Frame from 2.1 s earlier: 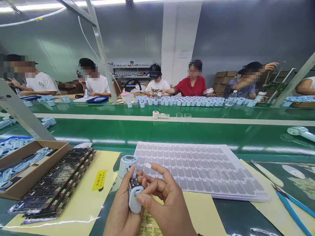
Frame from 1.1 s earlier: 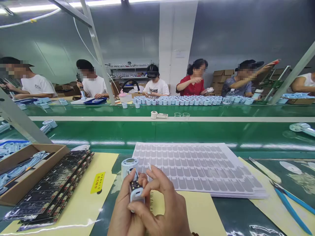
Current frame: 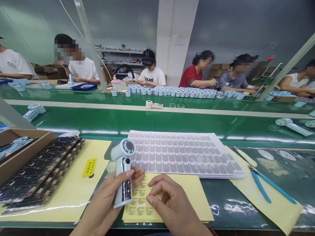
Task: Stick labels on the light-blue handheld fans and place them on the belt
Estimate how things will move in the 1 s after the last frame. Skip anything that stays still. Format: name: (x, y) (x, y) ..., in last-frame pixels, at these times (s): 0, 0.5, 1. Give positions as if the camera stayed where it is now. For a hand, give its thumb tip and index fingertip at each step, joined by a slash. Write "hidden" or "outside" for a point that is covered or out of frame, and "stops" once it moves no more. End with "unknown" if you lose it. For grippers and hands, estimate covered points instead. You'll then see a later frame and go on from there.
light-blue handheld fan: (123, 172) (130, 178) (135, 172)
left hand: (134, 170)/(134, 166) (145, 177)/(143, 173) (143, 166)/(141, 161)
right hand: (148, 198)/(148, 203) (156, 205)/(152, 213) (148, 196)/(150, 199)

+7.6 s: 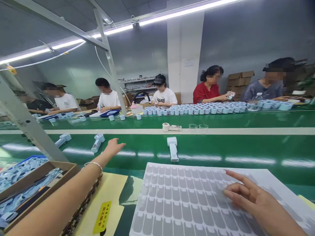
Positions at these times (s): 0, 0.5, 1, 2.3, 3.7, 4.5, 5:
light-blue handheld fan: (98, 142) (104, 138) (110, 135) (146, 233) outside (144, 231) outside
grey sticker pad: (222, 195) (223, 197) (223, 199) outside outside outside hidden

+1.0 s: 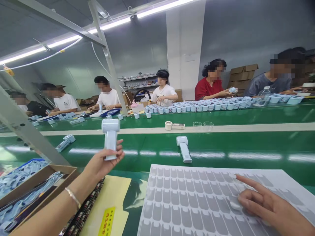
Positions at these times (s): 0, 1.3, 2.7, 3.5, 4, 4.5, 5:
light-blue handheld fan: (111, 137) outside outside outside outside outside outside
grey sticker pad: (235, 203) outside outside outside hidden hidden hidden
left hand: (118, 152)/(121, 142) (157, 212)/(159, 212) (169, 232)/(169, 224) (157, 229)/(161, 227) unknown
right hand: (236, 191)/(231, 177) outside/(180, 228) outside/(184, 203) outside/(190, 212) outside outside outside

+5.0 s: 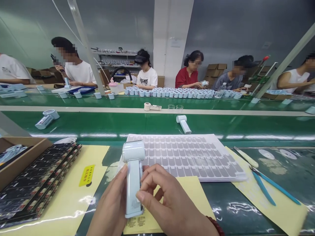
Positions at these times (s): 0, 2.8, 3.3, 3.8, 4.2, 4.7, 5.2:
light-blue handheld fan: (133, 177) (127, 121) stops
light-blue handheld fan: (47, 119) (67, 118) (82, 114) (115, 135) (137, 160) (135, 170) (134, 169)
grey sticker pad: hidden hidden hidden hidden (154, 187) (139, 191) (137, 190)
left hand: (130, 165)/(135, 160) (75, 117)/(72, 117) (86, 116)/(84, 116) (120, 137)/(124, 133) (140, 155)/(145, 152) (139, 159)/(140, 157) (141, 159)/(139, 157)

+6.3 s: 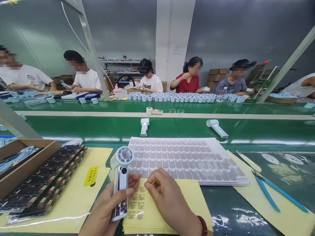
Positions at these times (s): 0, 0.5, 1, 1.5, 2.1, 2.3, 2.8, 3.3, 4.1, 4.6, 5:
light-blue handheld fan: (121, 182) (121, 186) (133, 173) (137, 170) (138, 169) (138, 165) (139, 156) (140, 148) (147, 139) stops
clear printed label: hidden (143, 187) (136, 196) (137, 192) (140, 191) (139, 185) (138, 173) (139, 164) (148, 153) stops
left hand: (137, 186)/(134, 174) (137, 189)/(133, 176) (129, 165)/(133, 162) (135, 164)/(135, 159) (138, 167)/(141, 158) (147, 180)/(144, 158) (141, 157)/(145, 153) (137, 142)/(147, 143) (146, 132)/(155, 139) (153, 137)/(157, 140) (147, 133)/(156, 140)
right hand: (149, 184)/(148, 190) (147, 185)/(148, 192) (139, 196)/(141, 200) (141, 191)/(142, 194) (146, 179)/(148, 183) (154, 172)/(153, 172) (178, 160)/(178, 152) (197, 148)/(196, 142) (206, 146)/(208, 142) stops

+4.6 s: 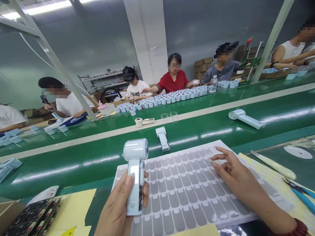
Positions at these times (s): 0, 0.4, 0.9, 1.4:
light-blue handheld fan: (135, 175) (135, 176) (129, 140) (131, 141)
left hand: (136, 174)/(146, 173) (128, 170)/(145, 172) (130, 140)/(131, 139) unknown
right hand: (213, 161)/(213, 150) (213, 161)/(213, 150) (241, 153)/(240, 138) (235, 164)/(226, 149)

